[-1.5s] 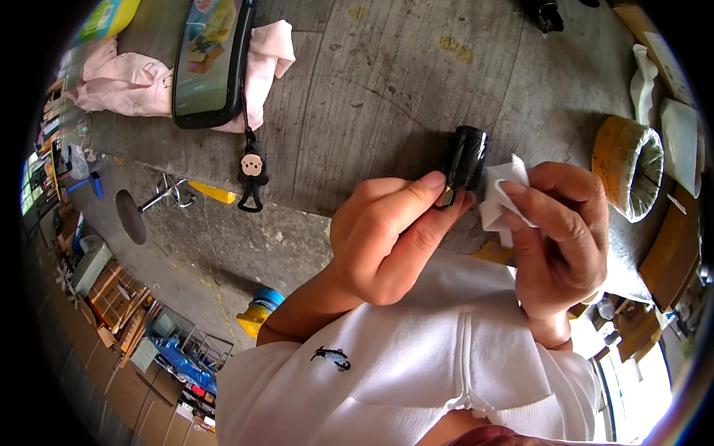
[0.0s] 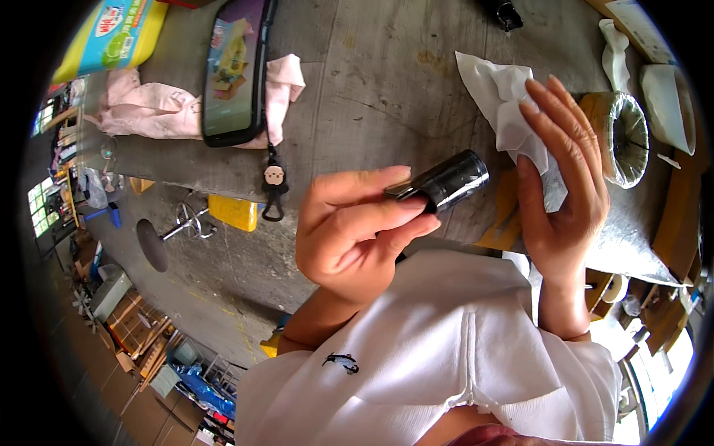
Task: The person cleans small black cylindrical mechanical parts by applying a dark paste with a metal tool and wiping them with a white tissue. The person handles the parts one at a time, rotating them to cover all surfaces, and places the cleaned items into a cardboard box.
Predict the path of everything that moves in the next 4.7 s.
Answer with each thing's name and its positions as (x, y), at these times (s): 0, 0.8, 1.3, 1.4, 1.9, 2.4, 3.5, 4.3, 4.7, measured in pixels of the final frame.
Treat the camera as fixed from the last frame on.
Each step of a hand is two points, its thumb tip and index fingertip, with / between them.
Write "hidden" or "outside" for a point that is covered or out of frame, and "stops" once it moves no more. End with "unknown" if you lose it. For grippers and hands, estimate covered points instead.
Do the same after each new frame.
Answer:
black cylindrical part: (448, 183) (500, 255) (481, 241) (483, 247) (486, 234) (484, 265) (477, 256) (479, 247) (487, 227)
white tissue: (504, 109) (508, 198) (542, 294) (518, 284) (575, 196) (517, 252) (470, 128) (505, 250) (466, 262)
left hand: (436, 211)/(413, 202) (474, 270)/(457, 257) (465, 264)/(443, 250) (467, 261)/(449, 252) (470, 264)/(457, 279) (468, 256)/(485, 271) (454, 276)/(439, 312) (456, 261)/(454, 291) (459, 259)/(444, 286)
right hand: (543, 155)/(531, 115) (541, 242)/(569, 180) (528, 316)/(539, 279) (508, 313)/(515, 275) (594, 160)/(586, 140) (510, 218)/(526, 210) (510, 171)/(511, 138) (511, 258)/(524, 250) (480, 284)/(483, 290)

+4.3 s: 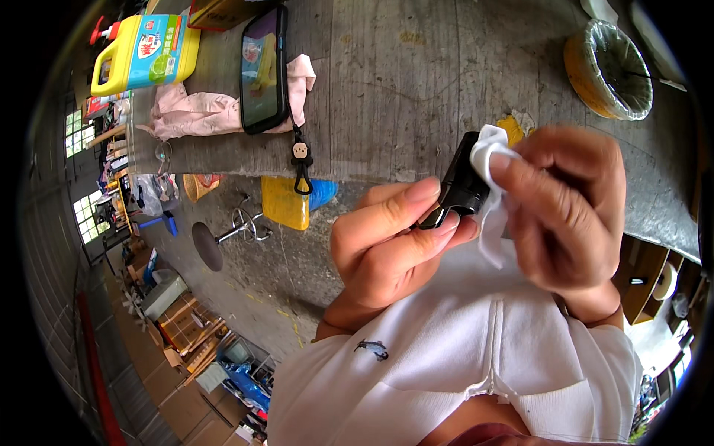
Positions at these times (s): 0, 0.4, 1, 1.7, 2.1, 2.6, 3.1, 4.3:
black cylindrical part: (464, 181) (468, 161) (459, 181) (477, 204) (494, 206) (472, 193) (488, 210) (579, 251)
white tissue: (494, 184) (456, 199) (492, 98) stops
left hand: (457, 208)/(443, 225) (459, 206)/(433, 222) (459, 225)/(423, 226) (470, 236)/(439, 252) (472, 231)/(433, 225) (427, 200)/(414, 158) (458, 220)/(446, 146) (587, 277)/(579, 223)
right hand: (505, 195)/(492, 164) (476, 224)/(450, 203) (531, 118)/(514, 80) (530, 117)/(523, 90) (524, 127)/(520, 97) (489, 248)/(523, 176) (499, 255)/(526, 173) (563, 281)/(581, 263)

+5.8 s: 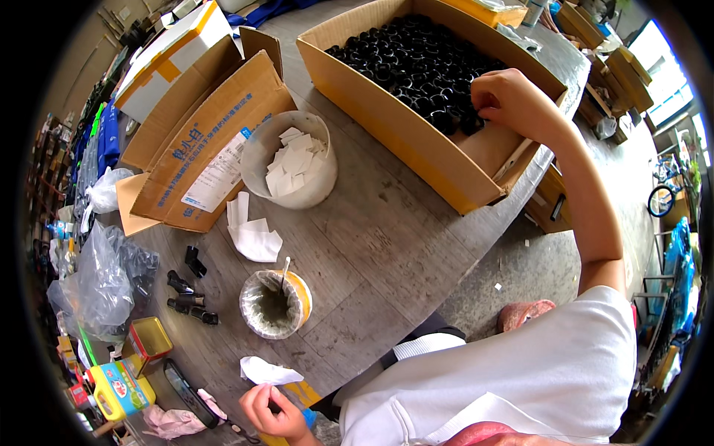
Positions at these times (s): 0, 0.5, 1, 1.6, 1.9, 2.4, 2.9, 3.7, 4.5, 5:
black cylindrical part: (178, 304) (178, 304) (178, 304) (178, 304) (178, 304) (185, 299) (161, 316) (171, 298) (207, 293) (226, 297)
thin metal tool: (284, 275) (284, 275) (284, 275) (284, 275) (284, 275) (284, 275) (290, 264) (274, 267) (245, 271) (239, 281)
left hand: (271, 386)/(266, 388) (274, 383)/(271, 384) (274, 385)/(272, 383) (269, 384)/(263, 387) (201, 360)/(196, 357) (184, 311)/(175, 294) (169, 316)/(151, 307) (172, 320)/(167, 297) (199, 314)/(208, 291) (208, 318)/(234, 298)
right hand: (488, 113)/(486, 104) (549, 60)/(547, 107) outside/(204, 19) (73, 176)/(100, 245) (218, 178)/(255, 204) (278, 239)/(280, 212) (314, 254)/(289, 245) (281, 263)/(283, 254) (262, 270)/(260, 260) (265, 272)/(252, 267)

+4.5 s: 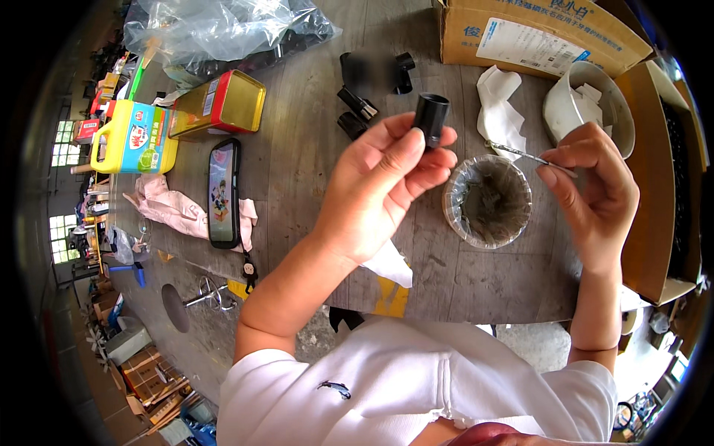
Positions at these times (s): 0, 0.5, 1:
black cylindrical part: (430, 119) (460, 149) (448, 159)
thin metal tool: (530, 157) (510, 156) (496, 167)
left hand: (407, 132)/(429, 118) (426, 150)/(462, 157) (454, 188)/(433, 151)
right hand: (539, 173)/(553, 167) (536, 177)/(547, 165) (527, 189)/(536, 179)

